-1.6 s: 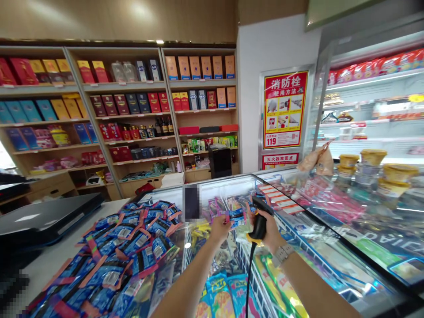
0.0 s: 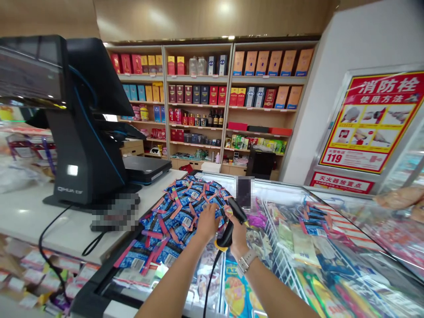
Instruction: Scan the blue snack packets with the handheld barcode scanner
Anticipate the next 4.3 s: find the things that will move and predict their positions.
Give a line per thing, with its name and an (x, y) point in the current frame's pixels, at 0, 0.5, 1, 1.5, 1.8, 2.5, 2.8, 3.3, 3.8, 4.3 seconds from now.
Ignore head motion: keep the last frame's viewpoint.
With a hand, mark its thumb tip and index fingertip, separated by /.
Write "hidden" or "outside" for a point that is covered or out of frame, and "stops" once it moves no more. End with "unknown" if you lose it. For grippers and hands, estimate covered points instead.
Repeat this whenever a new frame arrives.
black and yellow barcode scanner: (284, 228) (266, 230) (264, 229) (295, 225) (326, 225) (326, 225) (284, 220) (246, 222) (260, 223) (277, 222)
blue snack packet: (219, 211) (236, 207) (235, 209) (246, 211) (292, 219) hidden hidden hidden hidden hidden
blue snack packet: hidden hidden hidden hidden hidden hidden hidden hidden (244, 212) (253, 217)
left hand: (219, 217)/(220, 210) (237, 207)/(234, 206) (237, 208)/(233, 205) (249, 214)/(246, 209) (293, 219)/(289, 217) (284, 216)/(285, 209) (229, 206)/(232, 200) (219, 206)/(217, 197) (245, 214)/(243, 213) (248, 217)/(244, 220)

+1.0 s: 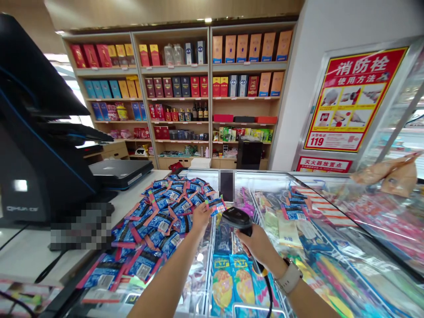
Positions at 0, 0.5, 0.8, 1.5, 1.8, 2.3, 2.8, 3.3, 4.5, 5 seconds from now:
black and yellow barcode scanner: (242, 225) (272, 216) (304, 212) (304, 212) (263, 212) (225, 220) (239, 219) (256, 215) (246, 225) (299, 211)
blue snack packet: (216, 207) (227, 208) (273, 209) hidden hidden hidden hidden hidden hidden hidden
blue snack packet: hidden hidden hidden hidden hidden hidden (223, 209) (233, 214) (216, 208) (274, 207)
left hand: (217, 206)/(214, 203) (230, 210)/(227, 205) (274, 209)/(271, 207) (265, 207)/(266, 200) (209, 204)/(213, 198) (200, 206)/(198, 196) (224, 212)/(223, 210) (228, 214)/(224, 217) (213, 210)/(210, 214) (271, 206)/(267, 208)
right hand: (235, 233)/(241, 239) (265, 214)/(264, 216) (297, 208)/(297, 208) (296, 207)/(297, 207) (257, 210)/(257, 209) (220, 216)/(219, 217) (230, 213)/(235, 215) (241, 215)/(248, 217) (238, 225)/(242, 232) (291, 207)/(291, 206)

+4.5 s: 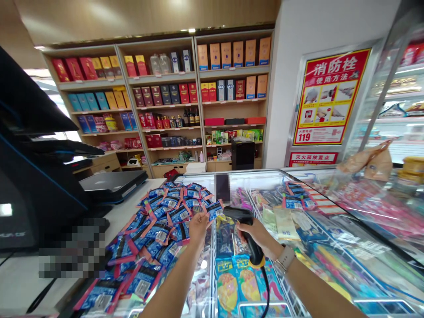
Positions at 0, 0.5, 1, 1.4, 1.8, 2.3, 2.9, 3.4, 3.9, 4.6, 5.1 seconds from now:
black and yellow barcode scanner: (244, 224) (292, 205) (317, 203) (253, 210) (199, 228) (232, 220) (255, 213) (242, 227) (263, 217) (307, 206) (234, 213)
blue snack packet: (213, 211) (269, 203) (292, 202) hidden hidden hidden hidden hidden hidden hidden hidden
blue snack packet: hidden hidden hidden hidden (186, 229) (214, 227) (227, 208) (215, 209) (225, 211) (287, 199) hidden
left hand: (211, 213)/(208, 218) (266, 203)/(262, 205) (282, 205)/(286, 201) (204, 217)/(208, 212) (188, 231)/(182, 225) (213, 230)/(214, 210) (227, 210)/(224, 212) (213, 209)/(212, 216) (226, 211)/(224, 212) (277, 203)/(275, 195) (201, 215)/(203, 208)
right hand: (236, 224)/(240, 231) (284, 201)/(284, 201) (305, 198)/(309, 199) (244, 210)/(245, 209) (192, 227)/(193, 227) (219, 219)/(226, 220) (243, 212)/(250, 216) (234, 232)/(246, 249) (256, 213)/(256, 217) (300, 202)/(303, 203) (227, 210)/(228, 211)

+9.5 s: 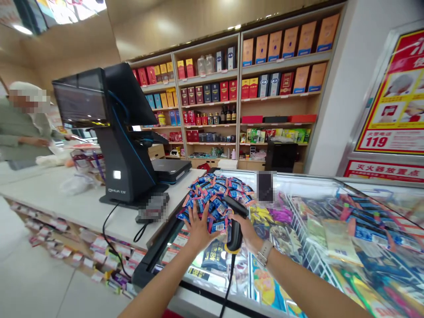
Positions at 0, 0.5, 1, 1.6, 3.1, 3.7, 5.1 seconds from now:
black and yellow barcode scanner: (235, 227) (237, 216) (277, 215) (302, 220) (300, 223) (366, 219) (236, 208)
blue snack packet: hidden hidden (258, 209) (279, 213) (260, 201) (325, 211) hidden
left hand: (218, 232)/(207, 204) (218, 225)/(217, 214) (261, 211)/(254, 204) (279, 209)/(276, 214) (260, 201)/(256, 202) (322, 206)/(315, 206) (219, 202)/(217, 199)

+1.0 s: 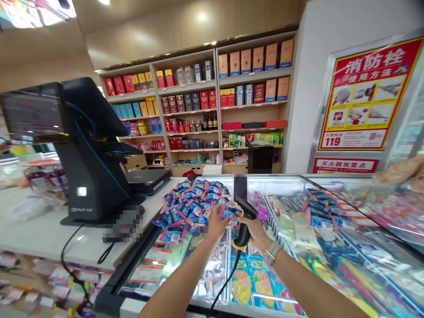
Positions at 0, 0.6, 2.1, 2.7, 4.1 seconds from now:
black and yellow barcode scanner: (245, 217) (267, 219) (263, 222) (316, 211) (210, 215)
blue snack packet: (230, 213) (248, 214) (233, 205) (287, 208) hidden
left hand: (232, 215)/(227, 208) (247, 211)/(247, 216) (231, 206)/(230, 206) (284, 203)/(279, 204) (195, 210)/(194, 207)
right hand: (237, 219)/(238, 215) (257, 217)/(259, 211) (254, 225)/(260, 234) (307, 205)/(308, 207) (204, 213)/(206, 212)

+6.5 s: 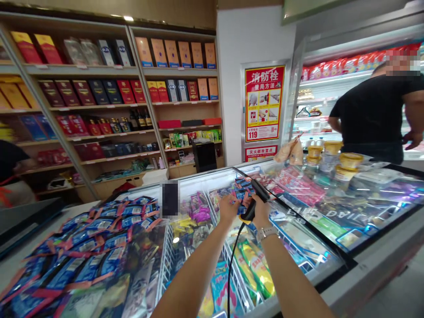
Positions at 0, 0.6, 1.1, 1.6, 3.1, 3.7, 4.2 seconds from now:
black and yellow barcode scanner: (256, 197) (160, 242) (145, 249) (184, 235) (252, 205) (244, 207) (152, 235)
blue snack packet: hidden hidden (114, 276) (137, 247) (238, 201) hidden hidden
left hand: (237, 201)/(236, 203) (113, 263)/(116, 253) (110, 284)/(119, 258) (140, 241)/(136, 251) (239, 208)/(238, 208) (209, 212)/(211, 209) (116, 249)/(114, 239)
right hand: (250, 194)/(252, 196) (152, 245)/(152, 243) (131, 254)/(137, 253) (169, 240)/(175, 240) (244, 202)/(247, 201) (236, 204)/(238, 206) (142, 237)/(145, 235)

